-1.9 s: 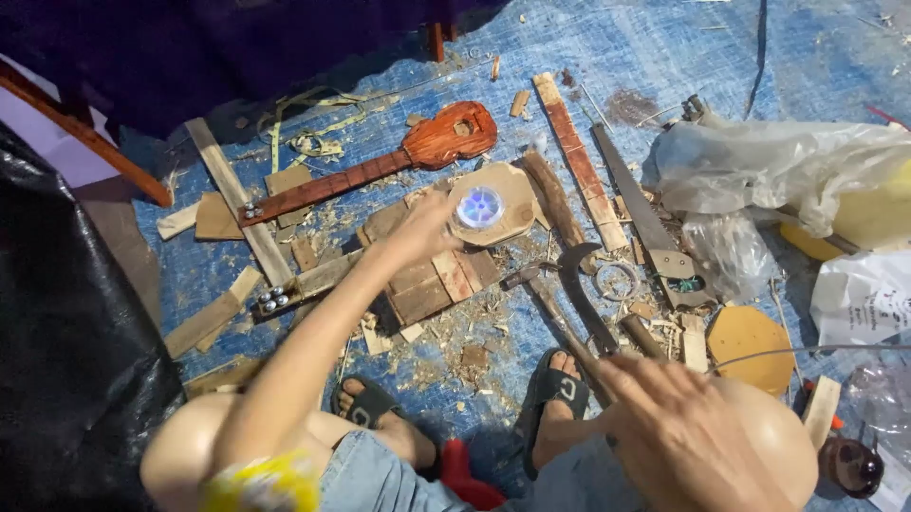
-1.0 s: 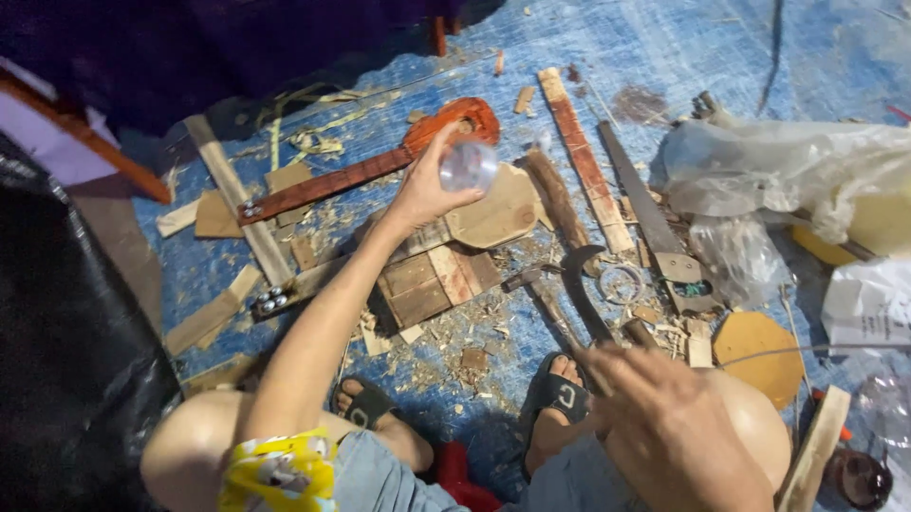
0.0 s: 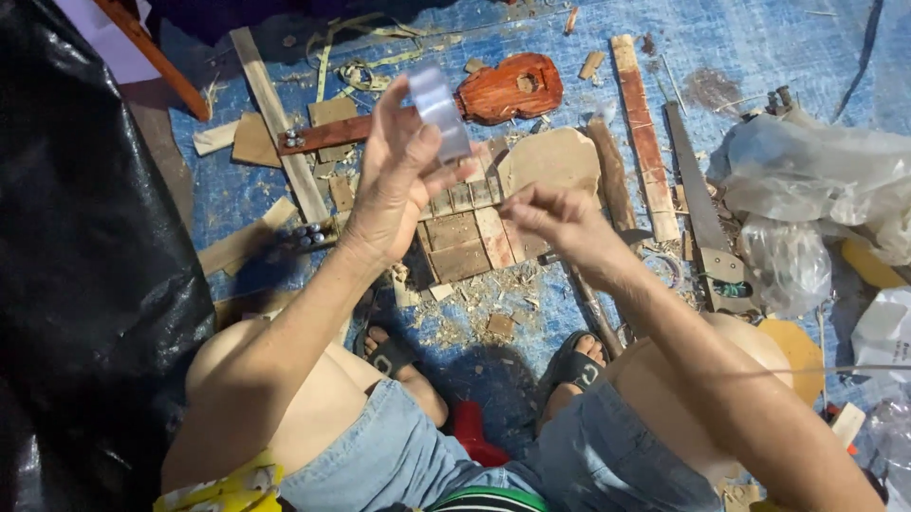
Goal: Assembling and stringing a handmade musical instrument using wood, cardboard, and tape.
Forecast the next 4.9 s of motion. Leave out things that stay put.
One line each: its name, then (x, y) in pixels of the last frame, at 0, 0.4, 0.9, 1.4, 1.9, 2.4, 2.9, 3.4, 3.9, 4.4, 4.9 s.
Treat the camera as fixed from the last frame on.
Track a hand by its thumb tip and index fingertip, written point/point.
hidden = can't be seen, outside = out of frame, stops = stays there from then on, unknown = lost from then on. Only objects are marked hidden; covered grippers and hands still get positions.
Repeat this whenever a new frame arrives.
clear plastic spool of fishing line: (440, 115) (363, 91) (560, 161) (621, 177) (646, 165) (658, 164) (733, 121) (777, 125) (747, 154) (741, 153) (717, 140)
left hand: (434, 146)/(416, 69) (377, 132)/(316, 59) (554, 220)/(583, 112) (457, 132)/(455, 120) (496, 189)/(499, 192) (507, 178)/(510, 186) (526, 269)/(527, 275) (475, 85)/(471, 103) outside outside (394, 189)/(413, 131)
right hand: (513, 217)/(507, 216) (562, 173)/(566, 150) (533, 190)/(550, 157) (618, 187)/(611, 180) (647, 167)/(630, 166) (660, 169)/(626, 170) (722, 123)/(716, 112) (766, 136)/(752, 113) (740, 170)/(724, 151) (727, 175)/(720, 148) (703, 162)/(709, 138)

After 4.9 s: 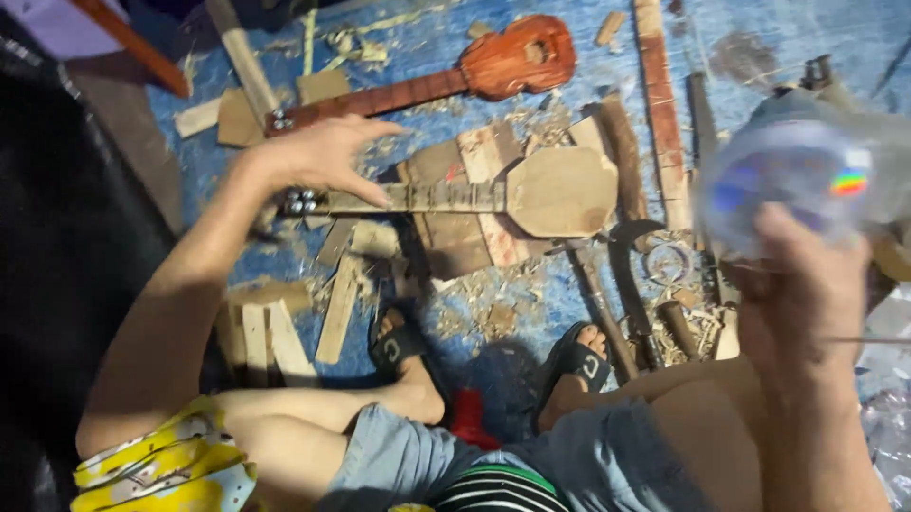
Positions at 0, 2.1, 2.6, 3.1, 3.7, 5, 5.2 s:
clear plastic spool of fishing line: (787, 188) hidden hidden (35, 175) (431, 209) (450, 246) (496, 319)
right hand: (769, 222)/(774, 179) (806, 170)/(791, 200) outside outside (532, 244)/(504, 219) (487, 291)/(488, 312) (519, 223)/(515, 240)

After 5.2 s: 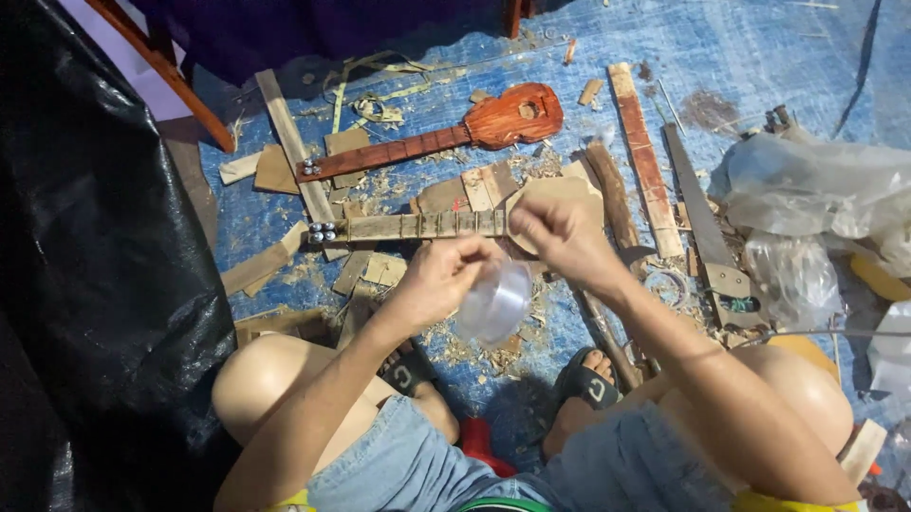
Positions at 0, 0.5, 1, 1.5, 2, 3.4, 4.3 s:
clear plastic spool of fishing line: (494, 302) (472, 266) (452, 224) (449, 203) (481, 302) (511, 219) (465, 144)
left hand: (482, 266)/(499, 269) (477, 225)/(493, 221) (438, 284)/(432, 199) (427, 185)/(434, 179) (467, 262)/(485, 269) (503, 205)/(525, 192) (435, 122)/(459, 107)
right hand: (511, 219)/(509, 235) (498, 257)/(483, 258) (491, 268)/(492, 291) (494, 254)/(500, 282) (514, 215)/(519, 237) (546, 271)/(550, 119) (605, 177)/(590, 195)

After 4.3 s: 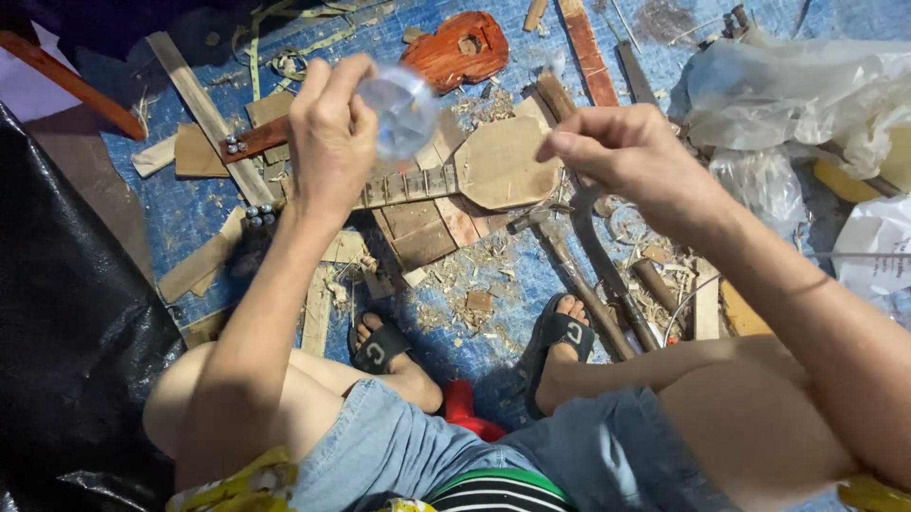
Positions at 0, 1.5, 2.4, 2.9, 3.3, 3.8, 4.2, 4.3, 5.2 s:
clear plastic spool of fishing line: (394, 111) (385, 194) (357, 144) (177, 98) (319, 218) (243, 184) (354, 164) (416, 180) (455, 187)
unpainted handmade wooden ukulele: (424, 182) (340, 207) (377, 193) stops
left hand: (355, 88)/(379, 67) (366, 204)/(367, 185) (338, 155)/(346, 135) (139, 85)/(141, 116) (346, 192)/(327, 175) (275, 142)/(266, 136) (338, 166)/(350, 146) (398, 180)/(411, 160) (257, 214)/(251, 208)
right hand: (555, 141)/(541, 162) (447, 233)/(462, 248) (531, 162)/(527, 161) (478, 148)/(456, 93) (390, 227)/(433, 220) (444, 140)/(444, 159) (604, 173)/(606, 184) (625, 193)/(627, 196) (592, 211)/(579, 199)

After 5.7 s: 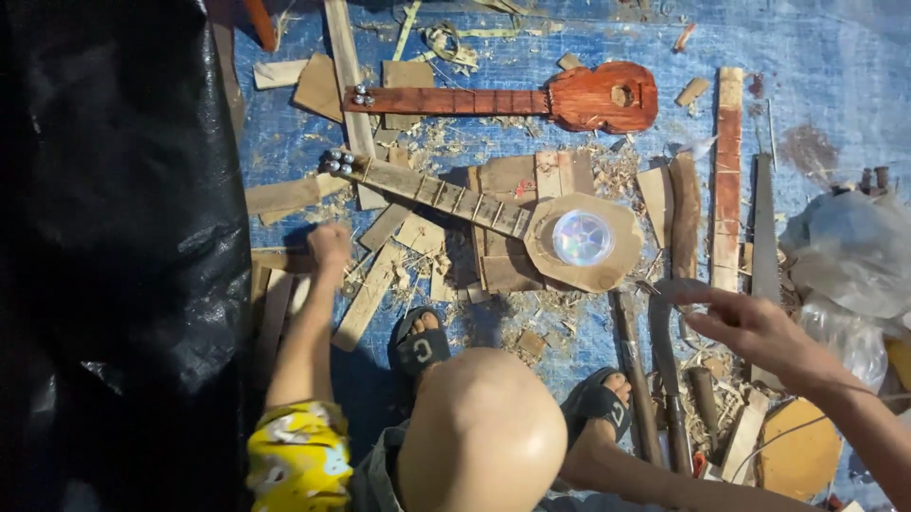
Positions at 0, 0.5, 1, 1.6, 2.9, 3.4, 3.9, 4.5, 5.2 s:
small thin wooden stick: (299, 296) (348, 239) (518, 300) (591, 271) (634, 256) (631, 245) (671, 214) (649, 247) (650, 253)
left hand: (336, 231)/(347, 242) (342, 155)/(352, 146) outside (680, 110)/(700, 92) (610, 250)/(619, 245) (590, 183)/(585, 191) (528, 236)/(516, 245) (623, 232)/(625, 226) (676, 284)/(676, 195)
right hand: (693, 320)/(675, 301) (718, 302)/(696, 255) (711, 250)/(698, 243) (608, 292)/(587, 263) (643, 237)/(623, 268) (640, 241)/(634, 262) (670, 218)/(658, 234) (673, 231)/(645, 247) (670, 262)/(659, 270)

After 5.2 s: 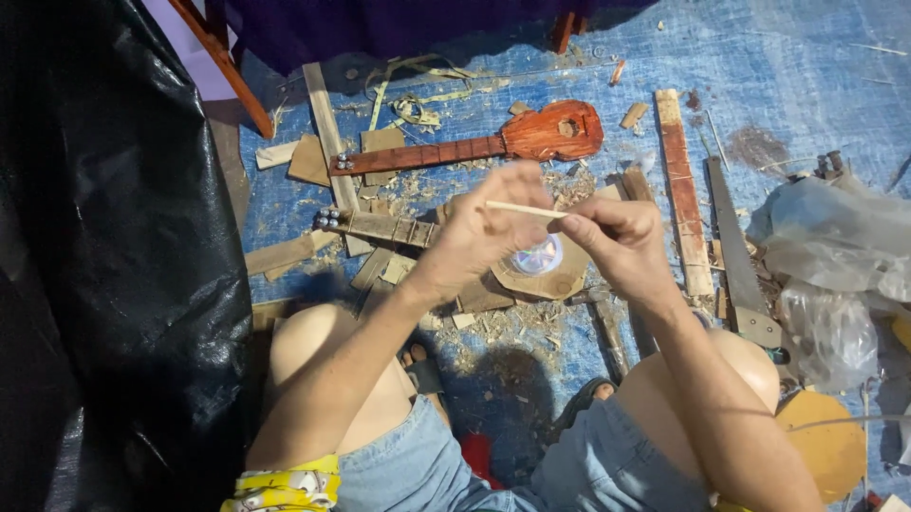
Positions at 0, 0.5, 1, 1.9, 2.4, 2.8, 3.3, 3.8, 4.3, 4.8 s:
small thin wooden stick: (525, 209) (575, 184) (599, 161) (532, 228) (526, 236) (525, 231) (521, 238) (500, 221) (511, 232) (509, 229)
left hand: (555, 233)/(548, 169) (521, 264)/(537, 290) (481, 299)/(500, 311) (548, 264)/(553, 198) (515, 241)/(532, 242) (511, 238)/(524, 239) (513, 236)/(527, 240) (489, 231)/(499, 229) (498, 240)/(508, 239) (497, 238)/(505, 238)
right hand: (559, 222)/(555, 232) (613, 196)/(597, 212) (642, 176)/(621, 190) (551, 237)/(544, 243) (611, 201)/(582, 200) (615, 196)/(608, 184) (596, 211)/(583, 211) (689, 209)/(657, 177) (655, 204)/(646, 198) (666, 185)/(658, 182)

